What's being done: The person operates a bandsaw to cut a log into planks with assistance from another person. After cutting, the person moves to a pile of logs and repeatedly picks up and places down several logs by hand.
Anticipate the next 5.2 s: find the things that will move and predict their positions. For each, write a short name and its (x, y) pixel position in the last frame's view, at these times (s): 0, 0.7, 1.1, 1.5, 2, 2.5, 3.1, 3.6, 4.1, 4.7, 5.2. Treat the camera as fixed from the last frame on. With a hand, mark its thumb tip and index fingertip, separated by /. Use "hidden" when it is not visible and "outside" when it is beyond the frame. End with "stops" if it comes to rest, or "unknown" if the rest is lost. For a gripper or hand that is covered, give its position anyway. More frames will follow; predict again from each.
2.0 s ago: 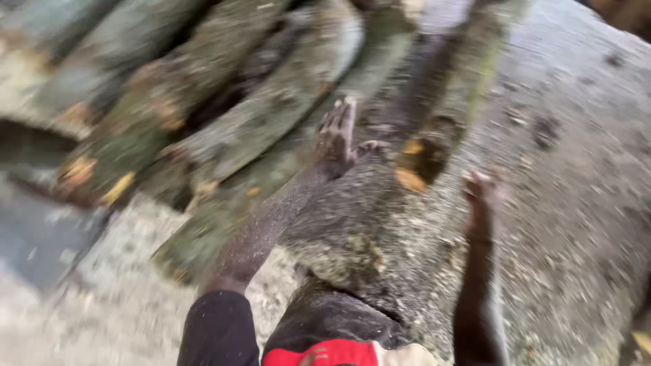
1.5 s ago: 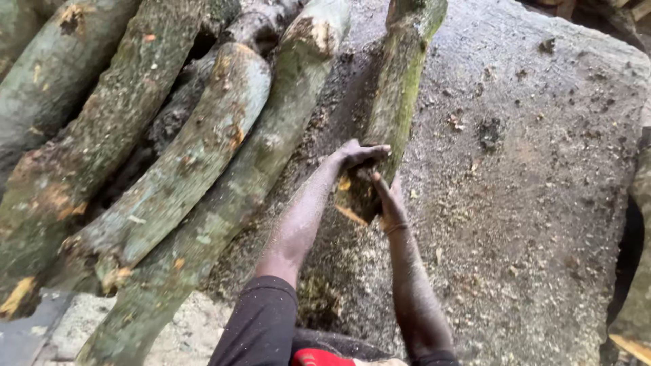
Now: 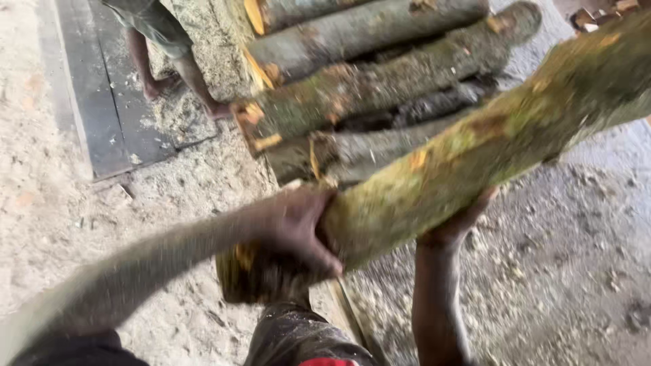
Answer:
mossy yellow-green rough log: (437, 175) (383, 12) (391, 10) (387, 14) stops
left hand: (335, 273)/(344, 215) (330, 61)/(324, 13) (338, 82)/(334, 10) (332, 88)/(330, 21) (438, 236)/(477, 192) outside/(498, 348) outside outside outside/(491, 365) outside outside
right hand: (496, 196)/(477, 154) (476, 21)/(534, 26) (480, 70)/(531, 61) (483, 175)/(519, 158) outside outside outside outside outside outside outside

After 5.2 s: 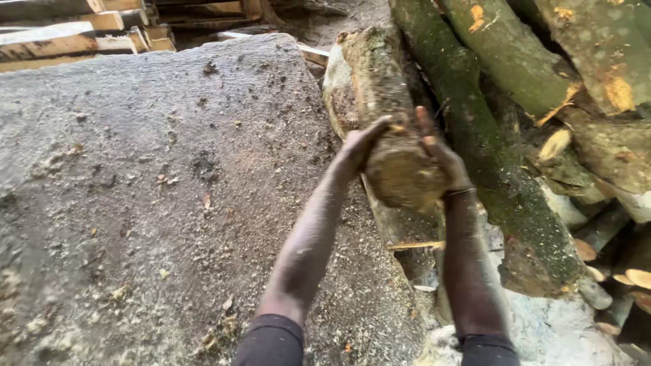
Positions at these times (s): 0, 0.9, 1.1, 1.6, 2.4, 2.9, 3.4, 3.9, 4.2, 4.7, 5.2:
short brown log: (387, 117) (195, 363) outside outside outside stops
long dark green log: (478, 142) (478, 142) (478, 142) (478, 142) (478, 142) (478, 142) (478, 142) (478, 142) (478, 142) (435, 177) (452, 181)
left hand: (382, 124)/(382, 136) outside/(199, 345) outside outside outside (252, 331)/(232, 296) (264, 333)/(242, 304) (253, 341)/(231, 310) (252, 339)/(230, 309) (295, 280)/(289, 241) (273, 265)/(272, 221)
right hand: (418, 141)/(417, 114) (264, 327)/(252, 309) outside/(175, 347) outside outside/(286, 353) (432, 236)/(436, 222) (380, 140)/(399, 121) (408, 225)/(429, 194) (560, 238)/(602, 227) (474, 295)/(500, 267) (460, 278)/(464, 249)

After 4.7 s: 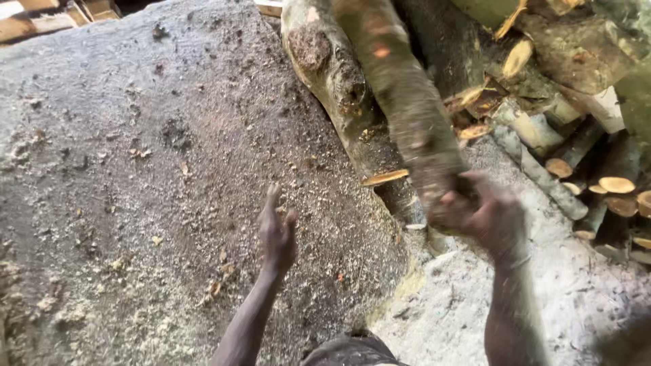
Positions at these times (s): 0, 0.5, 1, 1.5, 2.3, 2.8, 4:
long dark green log: (407, 102) (423, 104) (412, 80) (384, 100) (204, 129) (182, 89) (163, 270)
left hand: (286, 220)/(276, 189) (258, 203)/(253, 168) (239, 228)/(232, 192) (228, 236)/(211, 195) (220, 197)/(158, 188) (205, 202)/(179, 208) outside
right hand: (453, 206)/(475, 178) (439, 193)/(442, 167) (511, 150)/(514, 146) (457, 172)/(465, 161) (342, 248)/(347, 212) (220, 234)/(227, 210) (182, 250)/(192, 222)

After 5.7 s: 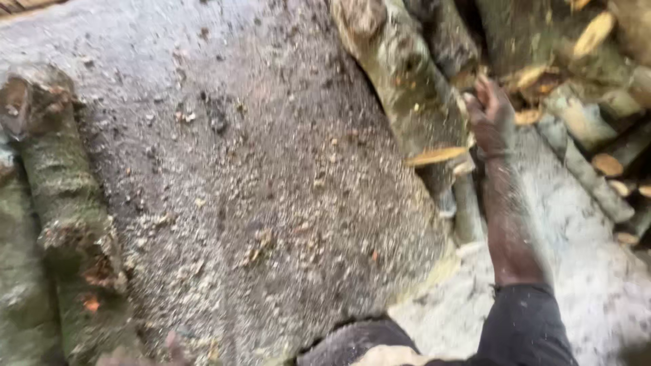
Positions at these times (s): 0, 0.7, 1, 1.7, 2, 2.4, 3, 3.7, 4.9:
thick pale knotty log: (402, 71) (384, 50) (338, 44) (300, 59) (299, 58) (298, 52) (305, 62) (279, 163) (151, 273)
right hand: (470, 92)/(473, 87) (457, 107)/(452, 95) (353, 117)/(375, 84) (320, 128)/(319, 114) (306, 117)/(317, 84) (293, 131)/(288, 124) (325, 119)/(326, 112) (316, 263)/(311, 239) (187, 284)/(209, 225)

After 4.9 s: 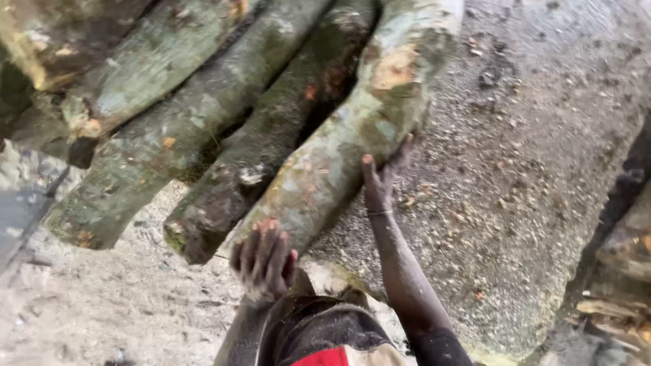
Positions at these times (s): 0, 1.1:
thick pale knotty log: (361, 122) (336, 141)
left hand: (293, 254)/(282, 233) (235, 283)/(187, 278)
right hand: (366, 157)/(410, 137) (409, 283)/(419, 268)

